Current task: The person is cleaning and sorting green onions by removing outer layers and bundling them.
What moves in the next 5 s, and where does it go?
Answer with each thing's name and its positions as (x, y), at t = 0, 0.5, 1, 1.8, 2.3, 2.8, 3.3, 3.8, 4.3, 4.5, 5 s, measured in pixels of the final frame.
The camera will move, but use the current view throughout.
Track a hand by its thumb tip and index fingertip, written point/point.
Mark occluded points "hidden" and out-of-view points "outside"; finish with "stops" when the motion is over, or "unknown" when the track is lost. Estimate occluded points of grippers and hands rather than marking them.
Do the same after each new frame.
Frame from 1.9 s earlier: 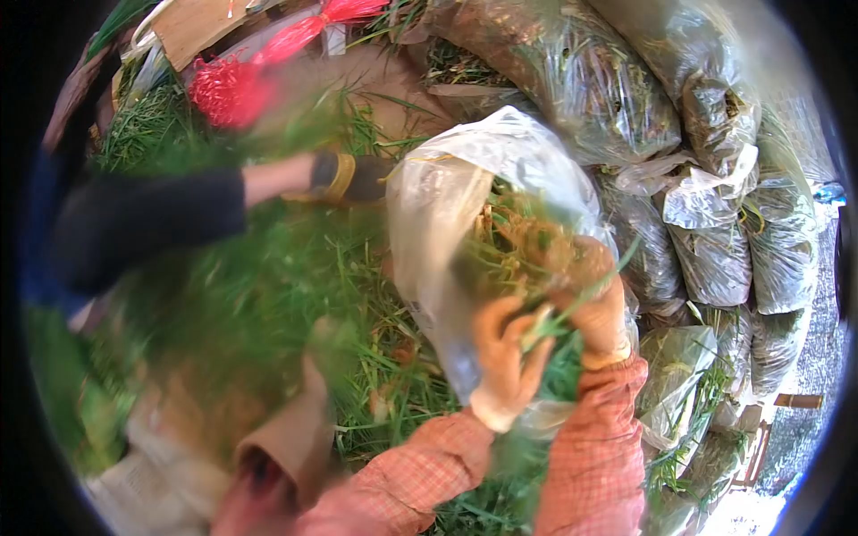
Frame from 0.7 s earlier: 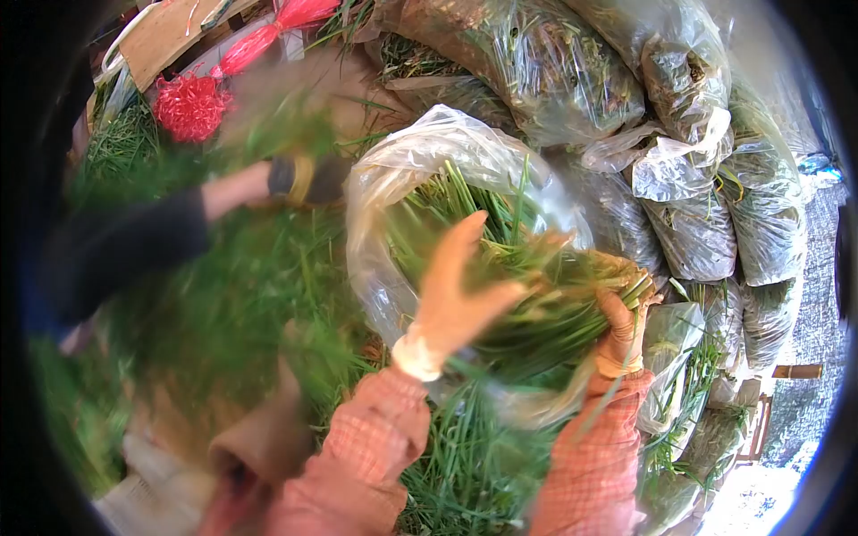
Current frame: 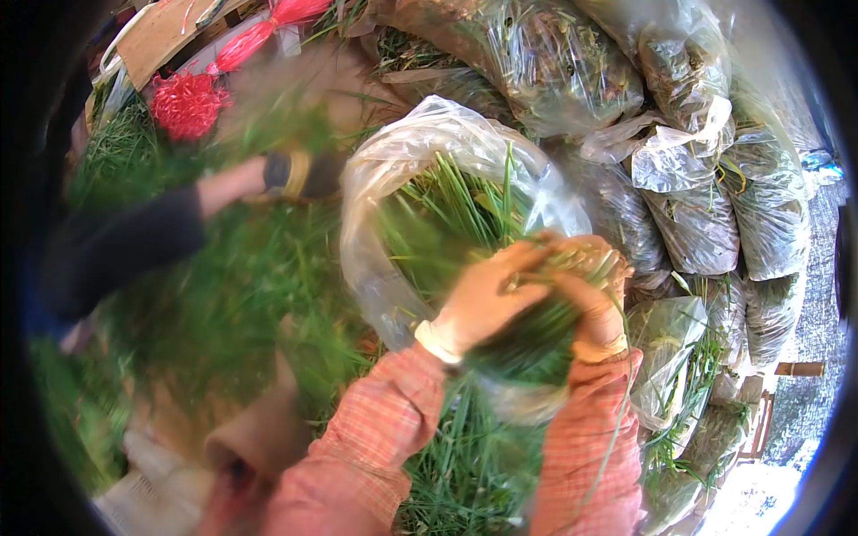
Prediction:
bunch of green onions: (530, 315) (559, 317) (729, 408) outside hidden hidden hidden hidden hidden hidden hidden
left hand: (547, 294)/(550, 254) (382, 214)/(390, 216) (458, 431)/(431, 357) outside unknown
right hand: (558, 278)/(565, 244) (656, 292)/(658, 267) unknown

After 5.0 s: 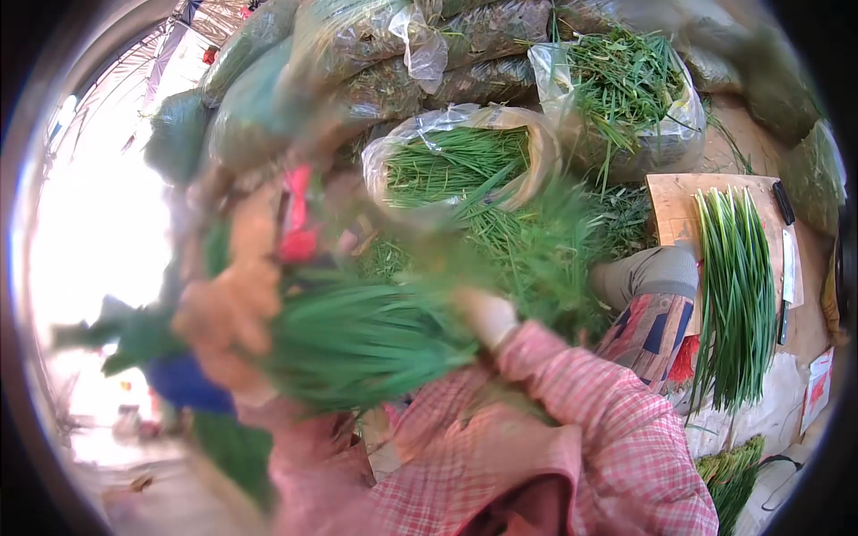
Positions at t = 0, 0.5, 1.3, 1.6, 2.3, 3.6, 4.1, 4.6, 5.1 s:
bunch of green onions: (335, 342) (280, 348) (330, 317) (347, 332) (373, 367) (379, 364) (339, 356) (362, 351) (376, 357)
left hand: (182, 317)/(227, 345) (118, 349)/(138, 360) (197, 306)/(233, 318) (203, 336)/(231, 359) (263, 390)/(274, 401) (291, 399)/(298, 398) (288, 350)/(308, 353) (275, 387)/(287, 392) (288, 407)/(301, 415)
right hand: (460, 311)/(458, 300) (561, 281)/(558, 274) (442, 233)/(432, 239) (544, 199)/(531, 211) (465, 247)/(465, 211) (483, 291)/(475, 251) (472, 286)/(480, 292) (411, 319)/(417, 318) (409, 314)/(421, 282)

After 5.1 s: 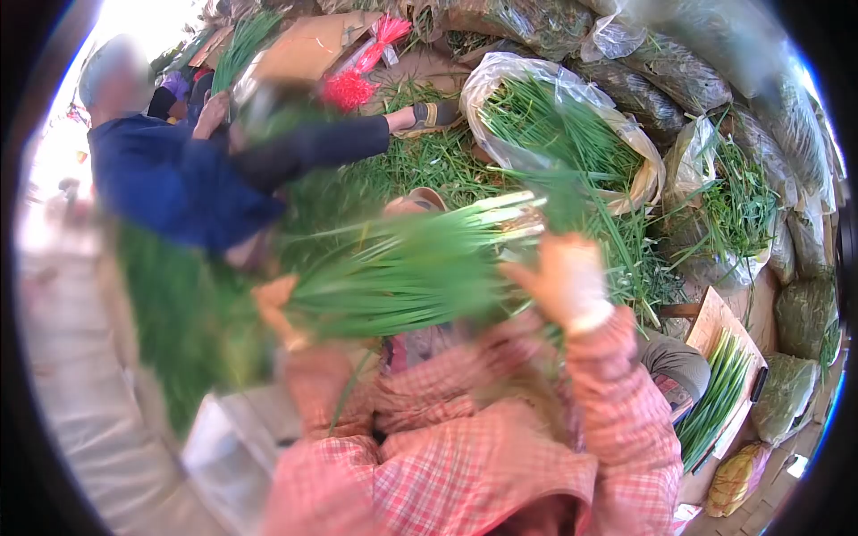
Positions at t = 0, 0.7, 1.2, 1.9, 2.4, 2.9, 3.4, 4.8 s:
bunch of green onions: (402, 275) (407, 290) (414, 289) (407, 288) (407, 294) (408, 294) (404, 299) (394, 268)
left hand: (254, 280)/(268, 299) (261, 265)/(277, 284) (260, 274)/(276, 287) (268, 271)/(287, 273) (251, 295)/(273, 275) (255, 264)/(272, 265) (255, 244)/(263, 268) (241, 267)/(251, 275)
right hand: (512, 268)/(542, 242) (545, 272)/(546, 267) (665, 309)/(674, 299) (668, 275)/(661, 286) (564, 249)/(569, 244) (529, 268)/(528, 248) (633, 279)/(636, 269) (619, 285)/(624, 261)

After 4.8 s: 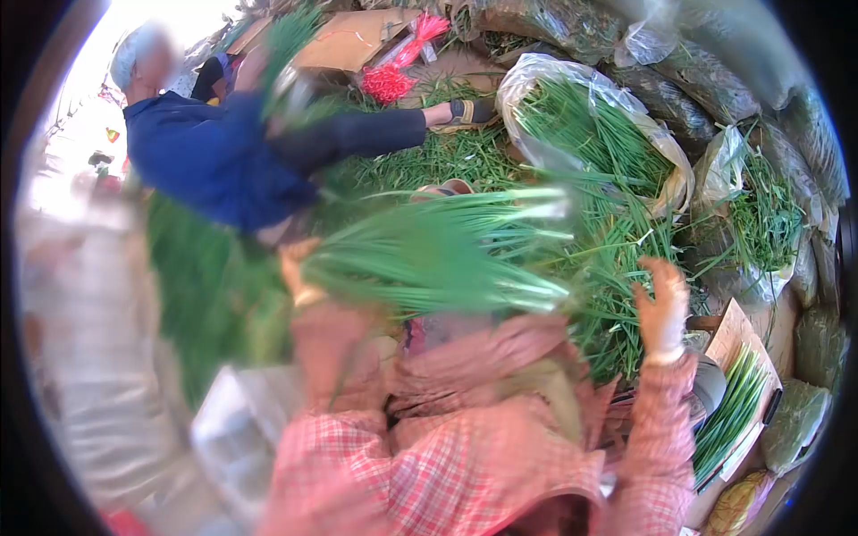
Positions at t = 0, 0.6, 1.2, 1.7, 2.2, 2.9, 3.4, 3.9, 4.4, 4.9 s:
bunch of green onions: (422, 255) (431, 262) (434, 247) (441, 254) (443, 270) (446, 265) (416, 262) (384, 269) (379, 272) (389, 271)
left hand: (273, 242)/(282, 250) (349, 230)/(378, 213) (308, 234)/(332, 218) (316, 247)/(336, 239) (305, 247)/(322, 244) (313, 247)/(327, 253) (294, 270)/(309, 278) (253, 250)/(270, 276) (241, 247)/(265, 269) (237, 241)/(256, 268)
right hand: (641, 283)/(646, 259) (578, 419)/(565, 414) (492, 277)/(504, 266) (514, 304)/(510, 286) (559, 305)/(545, 319) (746, 315)/(737, 333) (538, 321)/(538, 316) (426, 285)/(438, 283) (533, 370)/(538, 367) (492, 233)/(487, 212)

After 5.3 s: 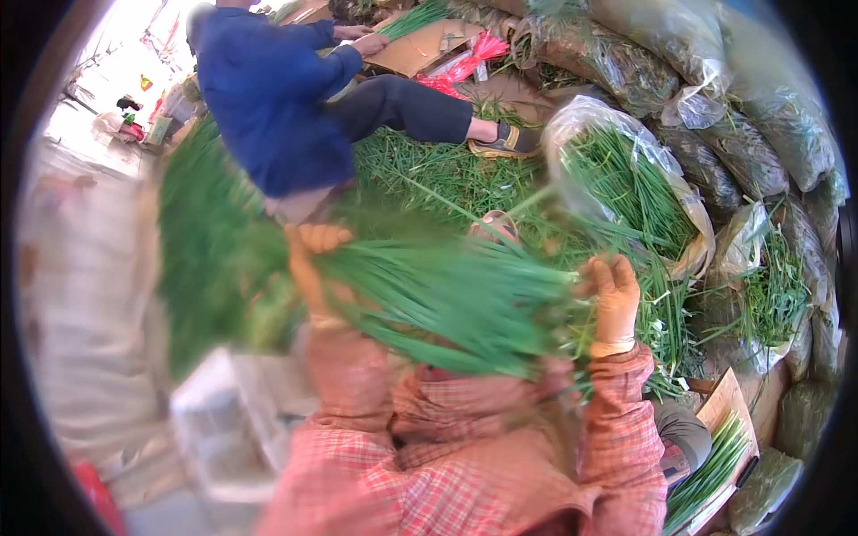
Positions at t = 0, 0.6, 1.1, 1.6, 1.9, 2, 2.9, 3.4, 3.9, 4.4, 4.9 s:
bunch of green onions: (436, 297) (527, 289) (692, 382) (729, 422) (716, 462) (711, 455) (696, 467) (698, 475) (711, 486) (676, 427) (635, 358)
left hand: (292, 222)/(309, 252) (338, 82)/(381, 198) (619, 501)/(613, 500) (604, 492)/(619, 495) (583, 399)/(595, 383) (603, 396)/(620, 399) (628, 359)/(626, 360) (663, 330)/(653, 334) (678, 362)/(681, 348) (676, 383)/(707, 329) (657, 306)/(664, 275)
right hand: (595, 264)/(591, 262) (587, 408)/(585, 381) (722, 372)/(697, 322) (700, 469)/(692, 445) (672, 467)/(660, 437) (658, 461)/(643, 428) (649, 483)/(638, 446) (655, 487)/(646, 448) (665, 489)/(658, 448) (619, 504)/(626, 459) (594, 437)/(644, 403)

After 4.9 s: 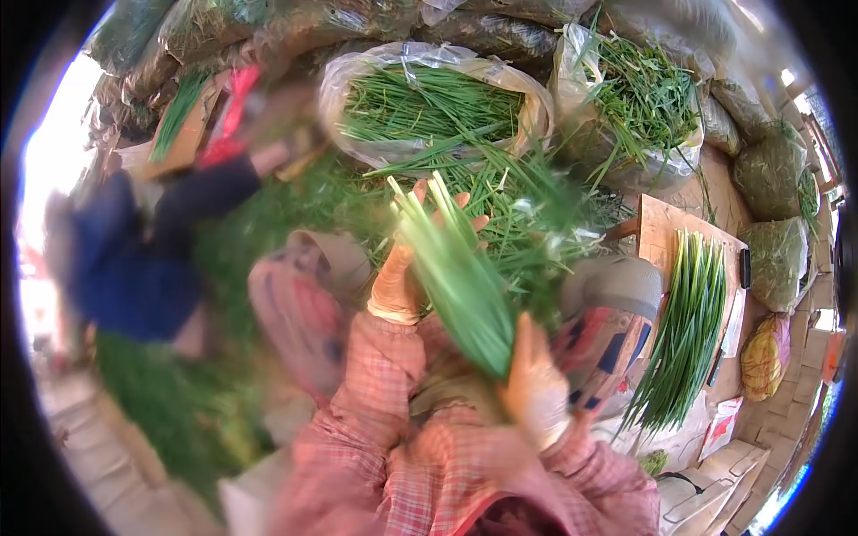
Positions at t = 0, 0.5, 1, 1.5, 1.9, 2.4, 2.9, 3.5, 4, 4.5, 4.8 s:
bunch of green onions: (463, 288) (471, 315) (458, 305) (458, 311) (460, 310) (456, 301) (477, 350) (354, 200) (556, 221) (636, 221) (610, 214)
left hand: (402, 237)/(436, 181) (417, 251)/(443, 165) (408, 222)/(433, 169) (389, 274)/(412, 189) (393, 259)/(427, 189) (405, 251)/(469, 206) (427, 270)/(456, 252) (208, 185)/(209, 181) (507, 460)/(497, 448) (558, 411)/(548, 332) (566, 374)/(562, 348)
right hand: (503, 378)/(529, 316) (565, 348)/(574, 291) (550, 89)/(553, 74) (520, 328)/(511, 309) (729, 276)/(728, 293) (354, 121)/(347, 145) (394, 293)/(390, 278) (653, 241)/(646, 212) (591, 363)/(470, 329) (571, 335)/(578, 278) (591, 297)/(594, 254)

